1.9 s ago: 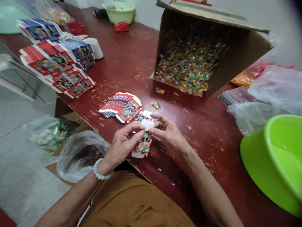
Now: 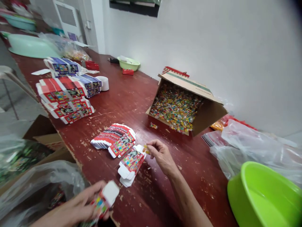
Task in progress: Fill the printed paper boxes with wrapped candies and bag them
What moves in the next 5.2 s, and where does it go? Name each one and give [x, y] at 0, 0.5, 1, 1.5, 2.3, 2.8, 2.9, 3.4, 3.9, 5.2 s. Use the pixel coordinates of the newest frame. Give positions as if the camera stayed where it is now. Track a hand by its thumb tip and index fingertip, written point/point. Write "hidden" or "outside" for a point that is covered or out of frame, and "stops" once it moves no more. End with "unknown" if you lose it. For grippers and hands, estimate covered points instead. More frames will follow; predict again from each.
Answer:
red printed paper box: [100, 204] [125, 183] [126, 189] [126, 190] [121, 188] hidden hidden hidden hidden hidden
red printed paper box: [133, 161] [133, 161] [133, 161] [133, 161] [133, 161] [133, 161] [133, 161] [133, 161] [138, 166] [142, 191]
left hand: [109, 200]/[113, 192] [131, 190]/[136, 173] [129, 170]/[138, 173] [128, 159]/[141, 165] [128, 167]/[136, 161] unknown
right hand: [147, 145]/[146, 146] [134, 178]/[131, 168] [133, 174]/[137, 160] [133, 175]/[130, 174] [126, 185]/[126, 178] [134, 160]/[140, 145] [133, 161]/[139, 148] [135, 160]/[140, 153] [140, 160]/[142, 156] [144, 177]/[145, 185]

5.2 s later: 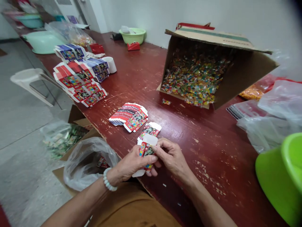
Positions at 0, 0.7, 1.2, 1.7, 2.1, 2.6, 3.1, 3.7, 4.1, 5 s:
red printed paper box: [146, 154] [151, 159] [151, 160] [150, 161] [148, 163] [147, 159] [136, 159] [125, 158] [136, 157] [135, 161]
orange wrapped candy: [167, 102] [167, 102] [167, 102] [167, 102] [167, 102] [167, 102] [165, 100] [154, 128] [143, 145] hidden
left hand: [159, 158]/[157, 162] [154, 152]/[153, 147] [152, 147]/[155, 145] [152, 145]/[161, 145] [150, 144]/[158, 143] [150, 142]/[156, 141] unknown
right hand: [154, 146]/[156, 152] [158, 146]/[156, 147] [156, 146]/[157, 147] [153, 150]/[154, 151] [152, 150]/[155, 153] [153, 152]/[149, 152] [166, 105]/[163, 99] [154, 127]/[151, 126] [146, 144]/[142, 142] [138, 148]/[140, 140]

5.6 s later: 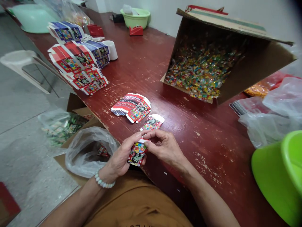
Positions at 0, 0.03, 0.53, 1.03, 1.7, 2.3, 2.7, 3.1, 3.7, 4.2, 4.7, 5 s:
red printed paper box: [137, 153] [137, 153] [137, 150] [135, 150] [95, 148] hidden hidden hidden hidden hidden hidden hidden
red printed paper box: [152, 124] [152, 124] [152, 124] [152, 124] [152, 124] [152, 124] [152, 126] [151, 126] [153, 129] [154, 132] [155, 129] [159, 132]
left hand: [144, 134]/[151, 131] [144, 134]/[151, 131] [140, 132]/[150, 131] [137, 135]/[143, 132] [102, 140]/[97, 135] [144, 130]/[143, 121] [148, 131]/[144, 127] [147, 131]/[145, 124] [151, 130]/[147, 130] [158, 144]/[161, 141] [165, 137]/[161, 130] [157, 136]/[147, 116]
right hand: [144, 143]/[142, 141] [144, 143]/[142, 141] [143, 140]/[144, 142] [135, 154]/[136, 142] [146, 132]/[156, 113] [152, 128]/[160, 118] [153, 127]/[160, 116] [157, 122]/[162, 116] [160, 121]/[160, 119] [158, 129]/[154, 121] [160, 124]/[158, 124] [162, 124]/[166, 115]

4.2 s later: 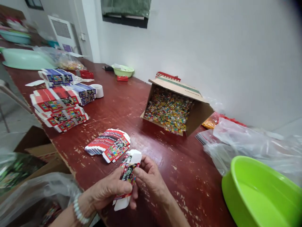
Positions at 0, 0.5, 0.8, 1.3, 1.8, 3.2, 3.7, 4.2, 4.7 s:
red printed paper box: [127, 177] [129, 173] [133, 176] [134, 186] [123, 190] [123, 197] hidden hidden [112, 184]
handful of wrapped candies: hidden hidden hidden hidden hidden hidden [173, 124] [168, 138] [176, 145]
left hand: [133, 189]/[137, 186] [141, 179]/[139, 171] [134, 179]/[126, 156] [136, 172]/[136, 174] [131, 164]/[139, 174] [117, 193]/[123, 188] unknown
right hand: [134, 171]/[132, 162] [136, 165]/[136, 164] [139, 164]/[143, 154] [138, 170]/[141, 168] [135, 171]/[133, 172] [162, 131]/[164, 125] [169, 118]/[173, 113] [170, 128]/[168, 127] [177, 133]/[175, 136]

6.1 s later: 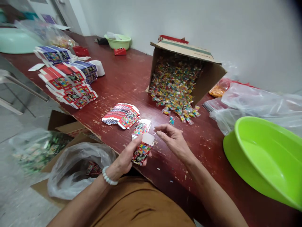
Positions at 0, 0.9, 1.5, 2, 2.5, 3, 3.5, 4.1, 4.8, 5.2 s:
red printed paper box: [142, 152] [136, 157] [128, 164] [88, 167] hidden hidden hidden hidden hidden hidden
red printed paper box: [140, 129] [140, 129] [140, 129] [140, 129] [142, 131] [139, 140] [141, 143] [140, 148] [144, 140] [147, 138]
left hand: [145, 135]/[152, 143] [136, 137]/[148, 143] [124, 143]/[133, 145] [90, 155]/[90, 155] [142, 138]/[136, 131] [144, 142]/[148, 139] [146, 155]/[146, 153] [152, 156]/[148, 156] [155, 144]/[152, 140] [151, 140]/[142, 130]
right hand: [155, 134]/[154, 131] [139, 146]/[140, 148] [127, 172]/[123, 146] [131, 141]/[135, 125] [142, 135]/[145, 125] [145, 132]/[148, 133] [146, 143]/[147, 142] [150, 148]/[149, 142] [150, 134]/[152, 140] [149, 136]/[155, 126]

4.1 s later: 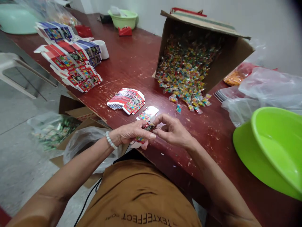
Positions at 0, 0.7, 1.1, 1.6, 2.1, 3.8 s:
red printed paper box: [144, 132] [149, 125] [152, 123] [149, 133] [148, 134] [104, 170]
left hand: [156, 140]/[152, 140] [160, 129]/[157, 125] [156, 125]/[146, 114] [151, 122]/[151, 120] [151, 121]/[154, 125] [105, 173]/[108, 164]
right hand: [154, 132]/[154, 127] [155, 119]/[156, 126] [154, 121]/[161, 112] [155, 120]/[156, 123] [155, 123]/[154, 123] [176, 111]/[180, 111]

